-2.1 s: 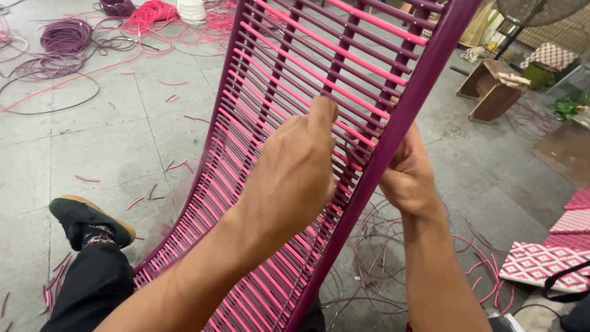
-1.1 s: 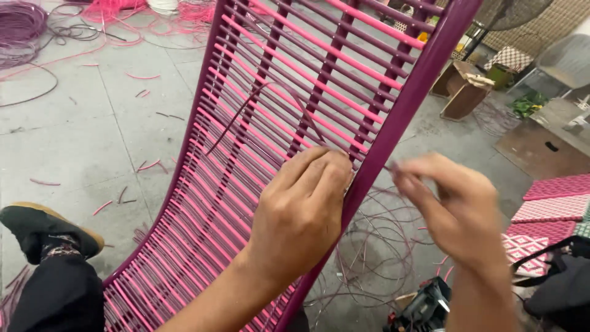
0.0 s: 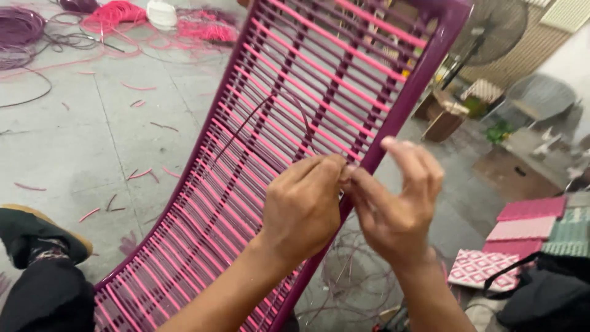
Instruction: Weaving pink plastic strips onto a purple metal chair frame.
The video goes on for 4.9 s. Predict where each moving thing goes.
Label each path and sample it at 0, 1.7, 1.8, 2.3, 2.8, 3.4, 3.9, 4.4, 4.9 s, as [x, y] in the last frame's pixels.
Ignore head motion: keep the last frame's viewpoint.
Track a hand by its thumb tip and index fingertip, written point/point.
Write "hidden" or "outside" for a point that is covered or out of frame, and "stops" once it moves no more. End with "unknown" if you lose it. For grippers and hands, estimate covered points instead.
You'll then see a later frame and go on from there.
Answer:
purple plastic weaving strip: [302, 115] [282, 228] [272, 199] [311, 139] [197, 117] [305, 187] [332, 195] [315, 127] [334, 134]
purple chair frame with pink weave: [267, 161] [262, 175] [262, 175] [262, 175] [258, 171] [269, 169] [270, 171] stops
left hand: [340, 173]/[341, 161] [302, 137]/[297, 132] [302, 134]/[295, 133] [276, 116]/[272, 121] [97, 121]/[73, 125] [294, 178]/[294, 171] [315, 214]/[309, 231] [288, 132]/[282, 135] [318, 142]/[313, 144]

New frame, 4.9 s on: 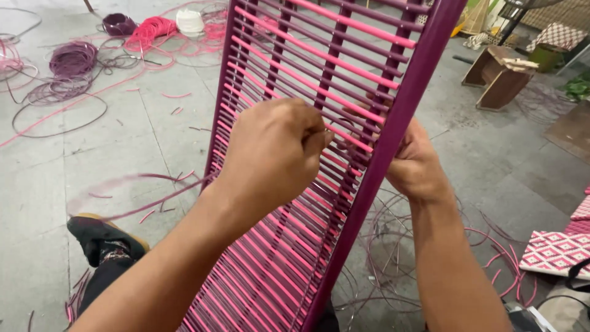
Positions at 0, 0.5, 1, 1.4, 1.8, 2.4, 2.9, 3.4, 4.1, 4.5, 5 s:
purple plastic weaving strip: [343, 120] [400, 185] [344, 106] [342, 105] [351, 97] [365, 188] [512, 291] [356, 285] [342, 205] [327, 122] [337, 187]
purple chair frame with pink weave: [290, 166] [279, 167] [280, 163] [281, 166] [274, 166] [249, 186] [229, 207] [237, 209] [259, 170] [266, 170] [263, 167]
left hand: [323, 133]/[318, 136] [339, 163]/[352, 153] [349, 167]/[353, 153] [353, 169]/[361, 142] [346, 168]/[350, 156] [360, 173]/[343, 145] [362, 172]/[324, 148] [317, 129]/[316, 126] [343, 133]/[308, 86] [307, 114]/[296, 66] [328, 104]/[302, 53]
right hand: [364, 153]/[365, 109] [431, 209]/[438, 220] [386, 156]/[384, 139] [369, 150]/[364, 132] [363, 170]/[378, 151] [377, 227]/[374, 240] outside unknown

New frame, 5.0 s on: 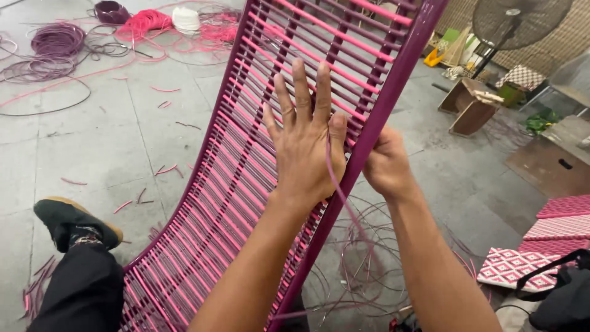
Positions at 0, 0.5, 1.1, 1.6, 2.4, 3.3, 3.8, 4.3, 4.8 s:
purple plastic weaving strip: [339, 189] [307, 110] [398, 203] [303, 195] [300, 197] [429, 209] [402, 212] [305, 133] [367, 172]
purple chair frame with pink weave: [272, 166] [274, 171] [264, 187] [270, 177] [249, 187] [226, 204] [223, 191] [251, 171] [265, 162]
left hand: [339, 115]/[323, 68] [231, 112]/[255, 97] [346, 166]/[357, 150] [344, 164]/[355, 143] [343, 181]/[331, 144] [351, 175]/[339, 153] [354, 166]/[353, 160] [321, 123]/[318, 121] [338, 150]/[333, 117]
right hand: [348, 138]/[342, 119] [341, 132]/[344, 118] [451, 263]/[440, 264] [388, 154]/[384, 137] [356, 164]/[363, 157] [568, 279]/[541, 256] unknown

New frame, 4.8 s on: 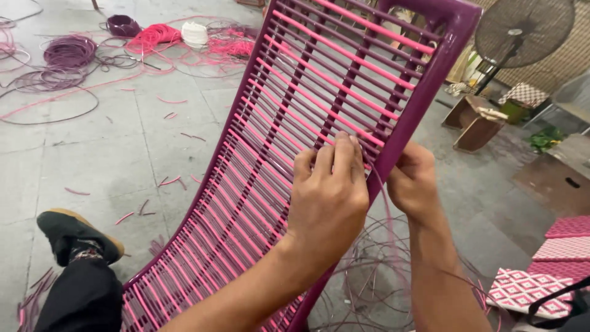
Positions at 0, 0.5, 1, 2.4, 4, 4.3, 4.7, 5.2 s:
purple plastic weaving strip: [383, 194] [374, 185] [435, 183] [389, 161] [463, 278] [448, 250] [348, 223] [339, 209]
purple chair frame with pink weave: [277, 180] [280, 174] [280, 180] [284, 183] [232, 208] [233, 203] [249, 190] [271, 177]
left hand: [355, 172]/[350, 137] [355, 169]/[353, 131] [339, 146]/[373, 135] [357, 190]/[367, 140] [368, 182]/[368, 177] [329, 140]/[324, 133] [352, 162]/[348, 141] [349, 142]/[356, 100]
right hand: [376, 155]/[373, 138] [363, 147]/[356, 132] [357, 148]/[364, 145] [407, 171]/[423, 158] unknown

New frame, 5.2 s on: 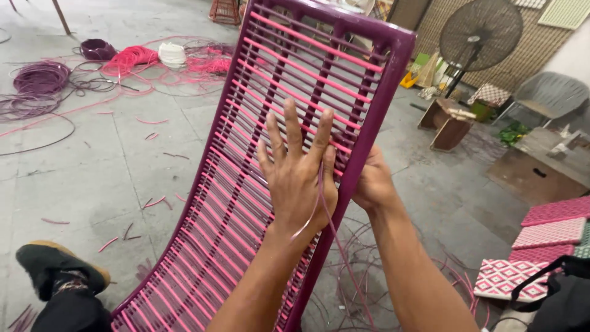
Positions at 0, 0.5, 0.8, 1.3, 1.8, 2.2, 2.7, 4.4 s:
purple plastic weaving strip: [327, 207] [322, 199] [304, 184] [415, 196] [356, 170] [279, 241] [345, 174] [302, 148]
purple chair frame with pink weave: [263, 184] [274, 174] [282, 177] [283, 181] [292, 185] [282, 187] [239, 204] [241, 193]
left hand: [330, 147]/[333, 110] [330, 140]/[335, 103] [248, 142]/[260, 129] [350, 179]/[362, 158] [349, 176]/[361, 161] [332, 183]/[351, 153] [335, 186]/[325, 157] [314, 129]/[308, 126]
right hand: [341, 153]/[334, 132] [341, 155]/[333, 135] [363, 175]/[356, 167] [505, 253]/[483, 258] [366, 169]/[359, 155] [370, 179]/[381, 161] [358, 171]/[371, 173] [589, 282]/[556, 256]

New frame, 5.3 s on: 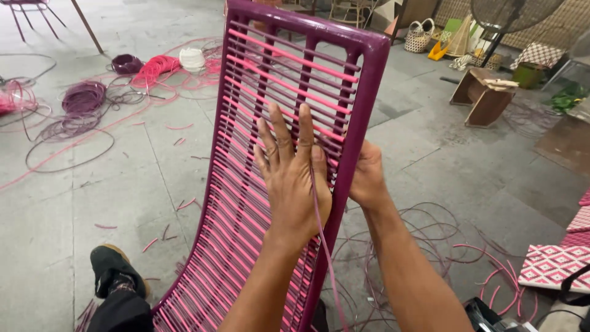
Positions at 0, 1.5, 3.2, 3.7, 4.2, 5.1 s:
purple plastic weaving strip: [318, 212] [270, 227] [378, 227] [430, 258] [227, 302] [300, 198]
purple chair frame with pink weave: [263, 189] [249, 187] [205, 238] [198, 233] [217, 219] [247, 197]
left hand: [316, 147]/[304, 105] [314, 175]/[316, 152] [347, 179]/[303, 153] [320, 180]/[317, 170] [287, 151]/[282, 148] [306, 151]/[290, 109]
right hand: [327, 153]/[324, 132] [345, 159]/[338, 151] outside unknown

